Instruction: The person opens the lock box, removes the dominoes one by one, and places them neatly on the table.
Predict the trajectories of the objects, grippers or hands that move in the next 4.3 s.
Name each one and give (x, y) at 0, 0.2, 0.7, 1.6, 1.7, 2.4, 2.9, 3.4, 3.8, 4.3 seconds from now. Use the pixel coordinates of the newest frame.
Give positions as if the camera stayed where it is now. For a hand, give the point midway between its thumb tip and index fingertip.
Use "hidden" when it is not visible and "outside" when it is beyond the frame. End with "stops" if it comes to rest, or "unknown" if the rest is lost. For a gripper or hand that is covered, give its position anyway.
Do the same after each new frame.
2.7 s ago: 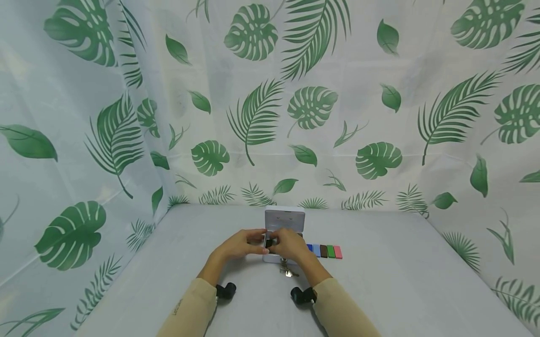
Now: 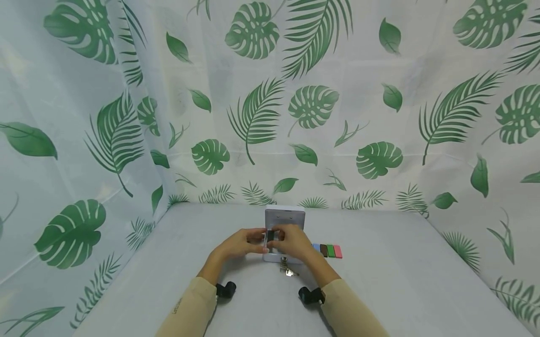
black domino: (271, 235) (275, 231) (283, 224) (300, 222) (301, 222) (310, 225) (320, 225) (328, 228) (333, 231) (338, 233)
right hand: (278, 237) (283, 234) (291, 226) (308, 223) (309, 223) (318, 227) (328, 227) (336, 230) (341, 233) (346, 235)

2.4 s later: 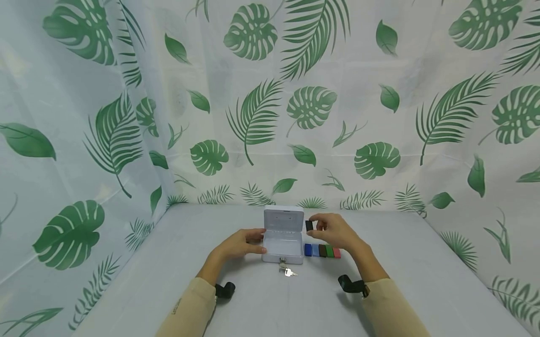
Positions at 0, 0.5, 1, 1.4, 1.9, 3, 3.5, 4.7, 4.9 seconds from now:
black domino: (309, 226) (319, 225) (326, 228) (332, 231) (337, 233) (340, 239) (341, 243) (343, 249) (343, 250)
right hand: (317, 227) (326, 227) (334, 230) (340, 233) (344, 235) (347, 241) (348, 245) (352, 251) (352, 252)

